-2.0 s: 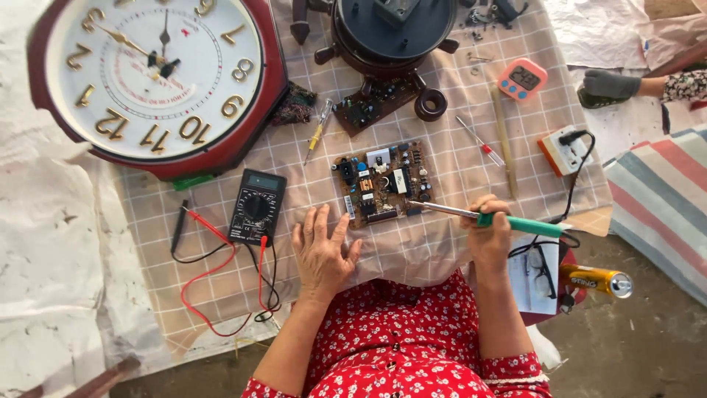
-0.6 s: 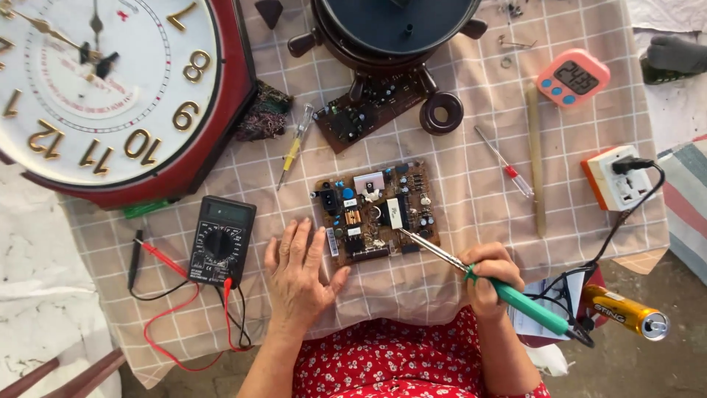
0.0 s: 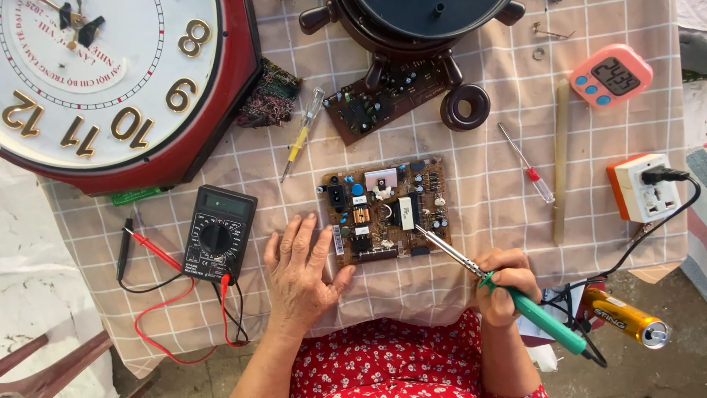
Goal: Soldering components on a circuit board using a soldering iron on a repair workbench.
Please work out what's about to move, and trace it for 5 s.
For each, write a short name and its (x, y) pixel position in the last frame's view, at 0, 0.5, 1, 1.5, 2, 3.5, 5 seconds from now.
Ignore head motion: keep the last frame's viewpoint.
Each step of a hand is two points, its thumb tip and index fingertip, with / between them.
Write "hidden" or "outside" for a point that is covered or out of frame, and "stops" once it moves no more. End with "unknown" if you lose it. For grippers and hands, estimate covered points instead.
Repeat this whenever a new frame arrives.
green-handled soldering iron: (489, 281) (489, 281) (488, 279) (511, 248) (495, 240) (492, 238) (492, 249)
right hand: (498, 288)/(494, 282) (498, 290)/(493, 281) (500, 291)/(494, 282) (524, 256)/(517, 249) (507, 245)/(497, 240) (502, 239)/(495, 236) (497, 258)/(493, 250)

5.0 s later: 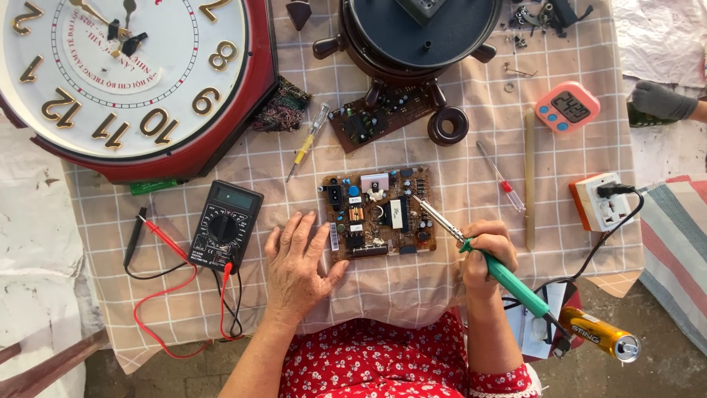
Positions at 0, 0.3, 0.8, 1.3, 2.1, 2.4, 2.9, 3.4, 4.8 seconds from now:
green-handled soldering iron: (471, 245) (470, 245) (476, 233) (460, 217) (455, 217) (453, 222) (460, 215) stops
right hand: (475, 251)/(472, 247) (475, 251)/(473, 247) (480, 234)/(476, 232) (467, 213)/(461, 214) (462, 214)/(456, 215) (457, 219)/(452, 219) (468, 213)/(461, 212) (458, 212)/(454, 210) (465, 209)/(461, 208)

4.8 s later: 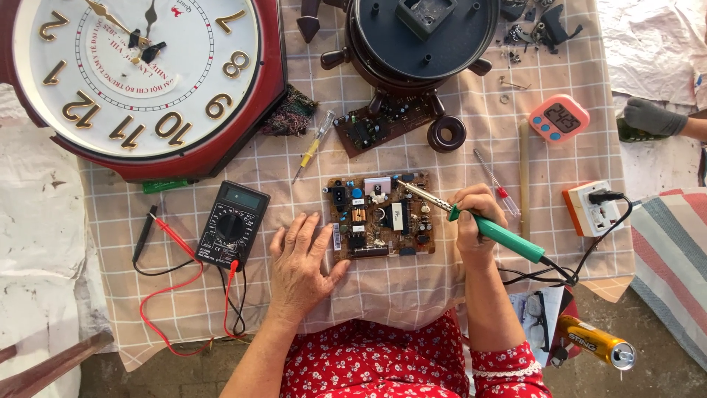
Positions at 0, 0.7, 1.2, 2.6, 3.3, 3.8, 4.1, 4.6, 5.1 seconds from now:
green-handled soldering iron: (457, 213) (460, 218) (458, 220) (436, 217) (436, 217) (435, 220) (435, 220) (440, 219) (441, 222)
right hand: (463, 210)/(459, 211) (465, 217)/(462, 217) (461, 217)/(459, 219) (453, 224)/(436, 213) (447, 219)/(445, 217) (442, 223)/(443, 222) (443, 222)/(442, 222) (447, 222)/(445, 222) (451, 220)/(448, 222)

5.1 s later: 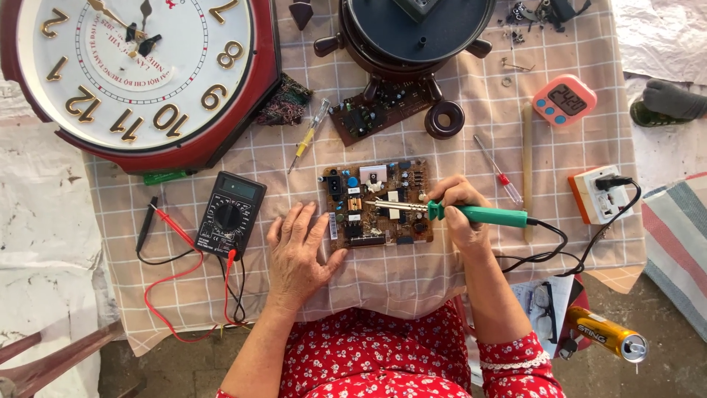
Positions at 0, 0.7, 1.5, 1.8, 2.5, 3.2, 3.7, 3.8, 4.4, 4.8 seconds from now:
green-handled soldering iron: (437, 210) (435, 214) (436, 215) (436, 215) (435, 217) (445, 221) (429, 222) (429, 222) (428, 222) (427, 234)
right hand: (447, 209)/(445, 211) (443, 215)/(442, 214) (448, 213)/(443, 212) (445, 213)/(443, 213) (442, 218)/(440, 217) (457, 221)/(452, 220) (433, 226)/(434, 224) (434, 226)/(434, 223) (433, 226)/(433, 223) (435, 239)/(433, 234)

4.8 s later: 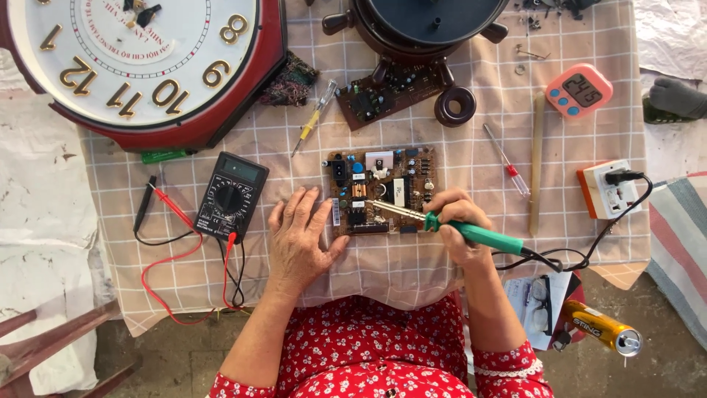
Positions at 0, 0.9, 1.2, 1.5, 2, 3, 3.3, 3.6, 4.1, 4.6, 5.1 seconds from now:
green-handled soldering iron: (434, 223) (435, 224) (436, 225) (441, 225) (445, 226) (441, 225) (449, 225) (446, 225) stops
right hand: (442, 229)/(440, 224) (442, 228)/(443, 228) (445, 228)/(444, 228) (451, 227)/(450, 227) (455, 227)/(454, 228) (450, 228)/(449, 226) (463, 224)/(459, 225) (457, 223)/(454, 223) (454, 227)/(450, 225) stops

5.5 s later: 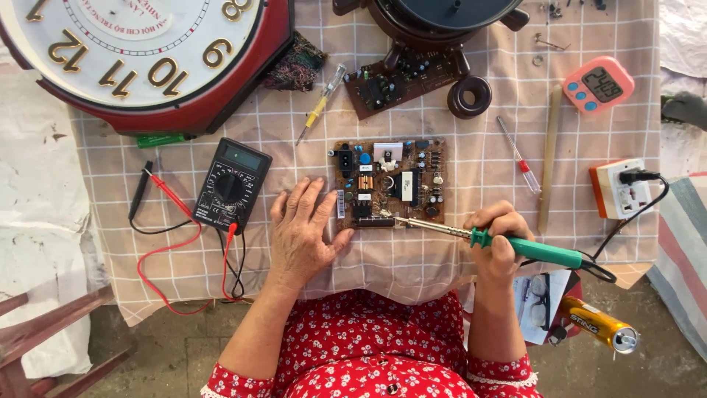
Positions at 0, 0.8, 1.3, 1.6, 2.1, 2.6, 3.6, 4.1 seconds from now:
green-handled soldering iron: (481, 238) (479, 237) (479, 240) (495, 237) (490, 237) (487, 240) (497, 240) (492, 236)
right hand: (498, 240)/(491, 240) (494, 236)/(488, 238) (496, 239)/(490, 242) (518, 238)/(509, 241) (512, 236)/(504, 240) (506, 242)/(500, 244) (522, 242)/(512, 245) (512, 238)/(503, 236)

